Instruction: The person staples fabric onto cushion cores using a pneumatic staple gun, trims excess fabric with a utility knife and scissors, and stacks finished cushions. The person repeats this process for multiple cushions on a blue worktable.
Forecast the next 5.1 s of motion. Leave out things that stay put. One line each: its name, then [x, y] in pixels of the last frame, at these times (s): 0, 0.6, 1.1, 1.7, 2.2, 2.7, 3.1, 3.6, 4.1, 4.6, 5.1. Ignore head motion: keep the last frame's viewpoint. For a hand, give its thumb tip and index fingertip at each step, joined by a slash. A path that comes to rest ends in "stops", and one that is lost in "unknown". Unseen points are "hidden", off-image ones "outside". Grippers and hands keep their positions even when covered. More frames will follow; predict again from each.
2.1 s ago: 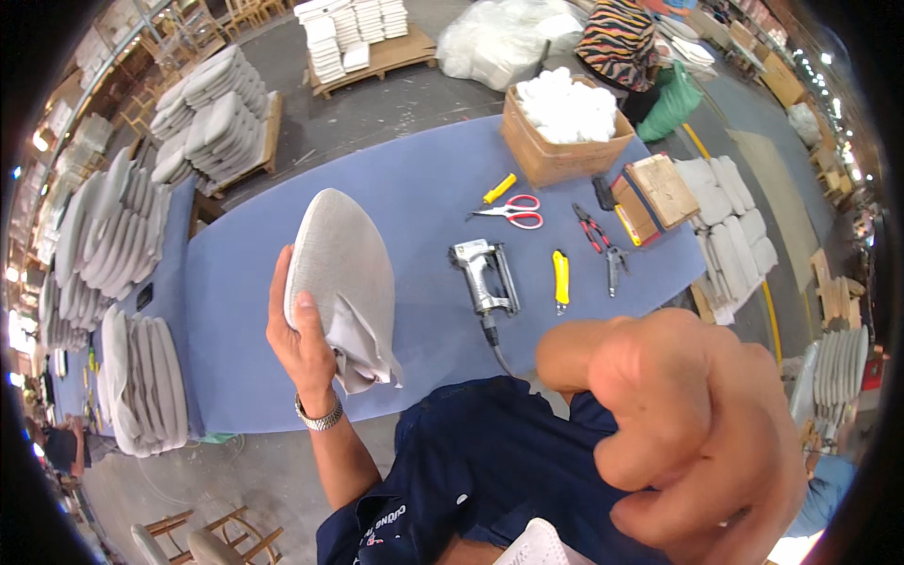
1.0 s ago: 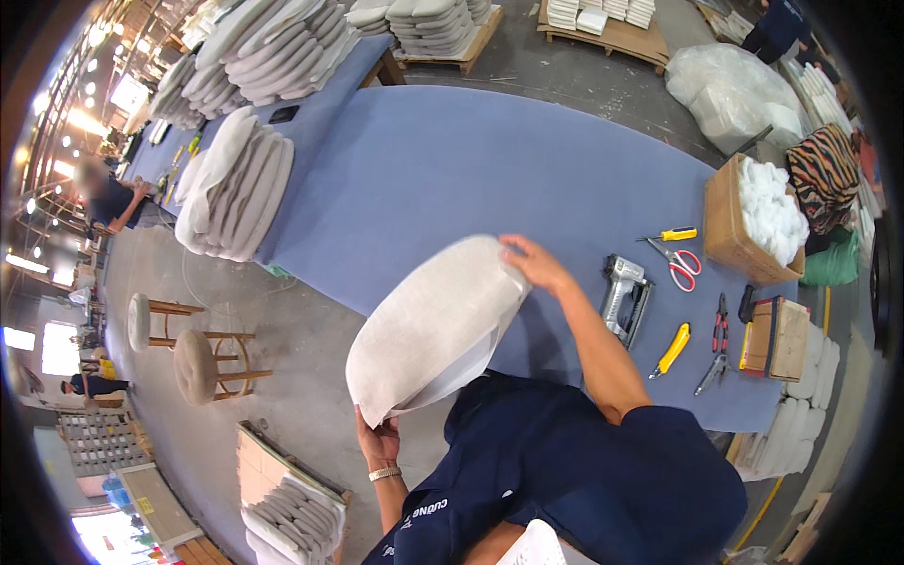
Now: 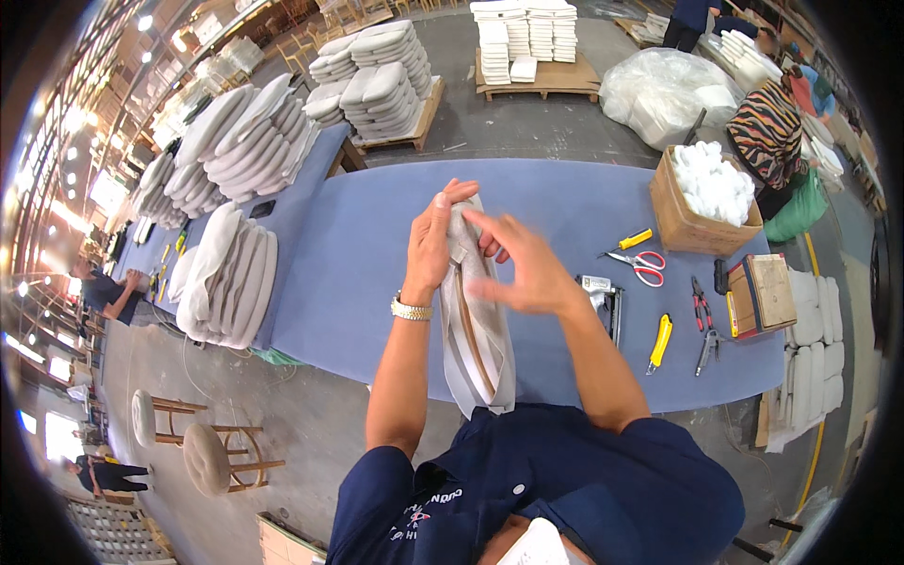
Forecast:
grey fabric-covered cushion: [476, 311] [498, 286] [509, 287] [487, 310] [519, 312] [525, 312] [517, 305] [516, 284] [505, 277] [508, 272] [510, 266]
left hand: [442, 195]/[473, 187] [481, 283]/[467, 256] [458, 268]/[469, 284] [472, 268]/[472, 276] [541, 224]/[545, 206] [554, 224]/[559, 225] [544, 223]/[550, 229] [535, 226]/[540, 233] [542, 207]/[555, 212] [544, 226]/[556, 212] [538, 226]/[550, 205]
right hand: [471, 289]/[466, 220] [514, 248]/[518, 239] [506, 175]/[529, 190] [500, 213]/[508, 232] [559, 224]/[563, 237] [553, 220]/[562, 235] [537, 240]/[548, 251] [528, 248]/[539, 259] [519, 240]/[530, 250] [521, 244]/[532, 253] [593, 340]/[615, 314]

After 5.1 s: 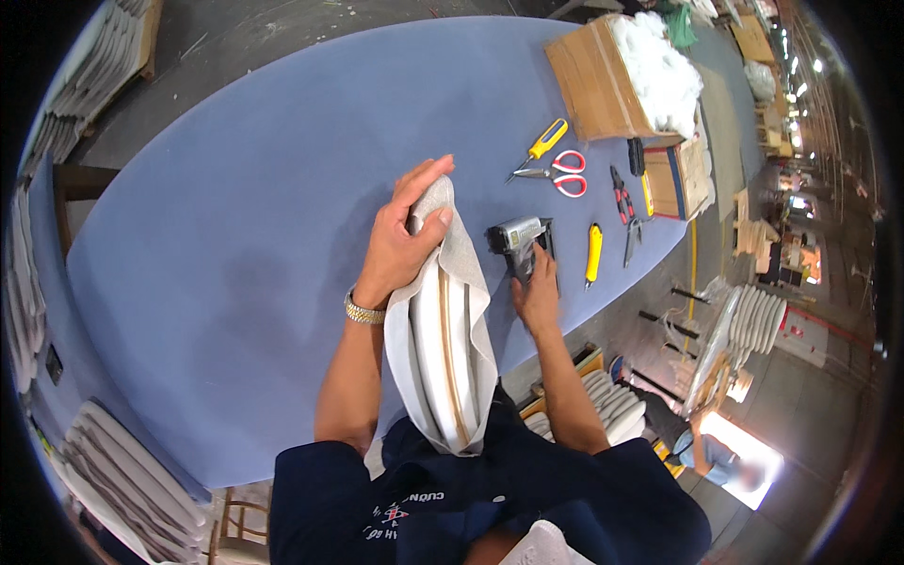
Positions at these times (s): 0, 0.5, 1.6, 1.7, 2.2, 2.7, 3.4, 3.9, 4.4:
grey fabric-covered cushion: [442, 322] [442, 318] [429, 308] [428, 307] [428, 305] [446, 302] [440, 306] [416, 331] [420, 327]
silver pneumatic staple gun: [524, 247] [562, 238] [531, 261] [535, 260] [540, 230] [529, 226] [496, 236] [483, 217] [532, 279]
left hand: [445, 215]/[448, 161] [443, 222]/[450, 160] [449, 226]/[454, 161] [449, 227]/[454, 160] [454, 228]/[458, 158] [461, 111]/[478, 169] [421, 123]/[463, 161] [403, 113]/[438, 132] [416, 305]/[366, 251]
right hand: [518, 278]/[538, 244] [542, 251]/[543, 228] [526, 289]/[501, 204] [525, 288]/[504, 203] [523, 249]/[494, 181] [516, 252]/[486, 177] [494, 256]/[467, 183] [462, 237]/[444, 188] [494, 272]/[508, 238]

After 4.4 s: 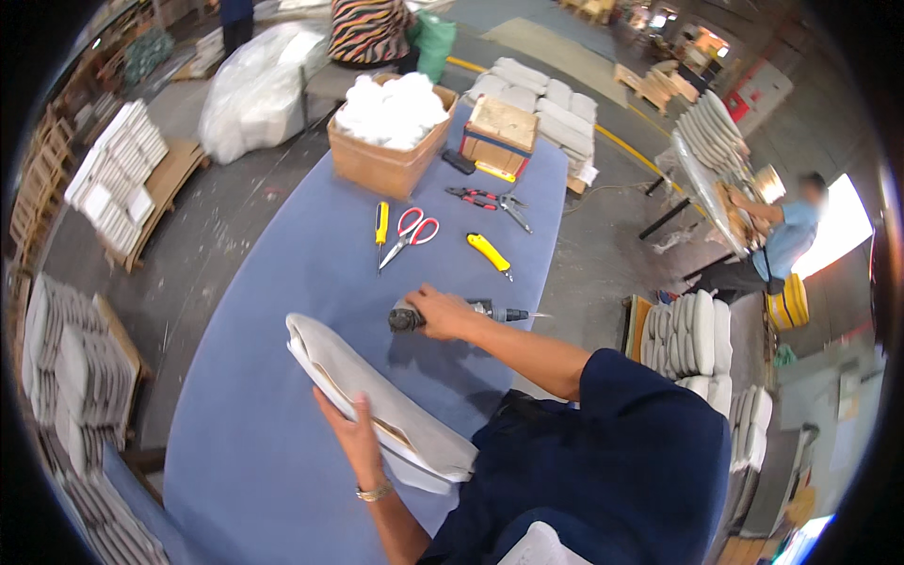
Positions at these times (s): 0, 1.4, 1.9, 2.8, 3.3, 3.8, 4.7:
grey fabric-covered cushion: [379, 403] [429, 418] [480, 415] [384, 410] [387, 383] [360, 368] [400, 483]
red and white handled scissors: [408, 234] [408, 234] [408, 234] [408, 234] [408, 234] [408, 234] [427, 269]
left hand: [354, 389]/[316, 382] [462, 456]/[412, 446] [507, 441]/[445, 437] [377, 465]/[289, 463] [350, 407]/[277, 381] [291, 403]/[239, 387] [437, 556]/[416, 564]
right hand: [416, 333]/[407, 306] [394, 346]/[394, 354] [455, 366]/[463, 357] [394, 421]/[399, 421] [341, 356]/[345, 353] [339, 298]/[330, 295] [425, 271]/[423, 269]

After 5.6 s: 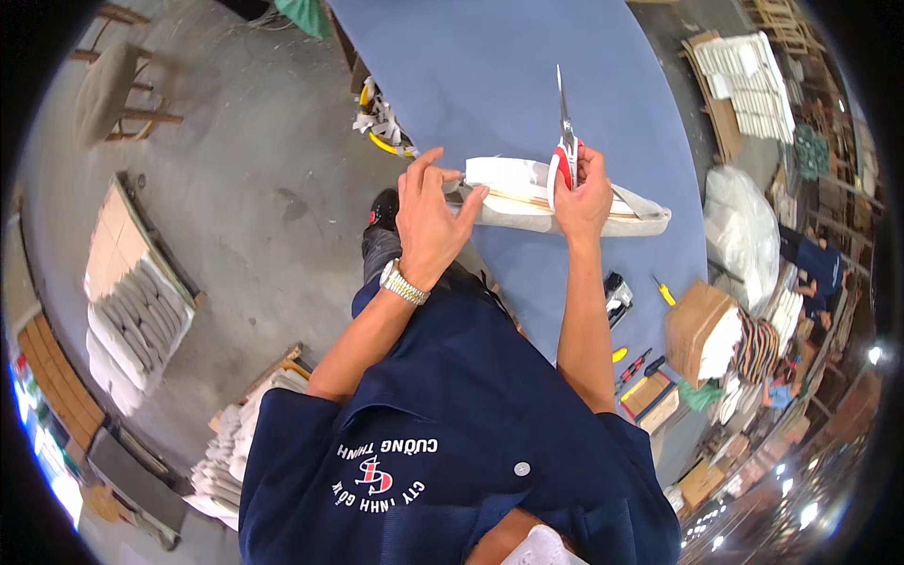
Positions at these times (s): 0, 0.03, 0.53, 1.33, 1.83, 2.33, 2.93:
grey fabric-covered cushion: [544, 201] [541, 198] [546, 200] [549, 227] [550, 235] [558, 226] [564, 229]
red and white handled scissors: [565, 144] [564, 143] [561, 145] [558, 285] [549, 274] [553, 259] [548, 265]
left hand: [474, 189]/[454, 178] [473, 189]/[453, 178] [450, 188]/[442, 189] [454, 224]/[451, 218] [475, 223]/[475, 198] [486, 196]/[467, 187] [494, 205]/[466, 194]
right hand: [549, 159]/[571, 151] [548, 159]/[570, 150] [536, 168]/[561, 151] [536, 301]/[561, 274] [539, 293]/[566, 266] [543, 279]/[573, 251] [533, 278]/[566, 251]

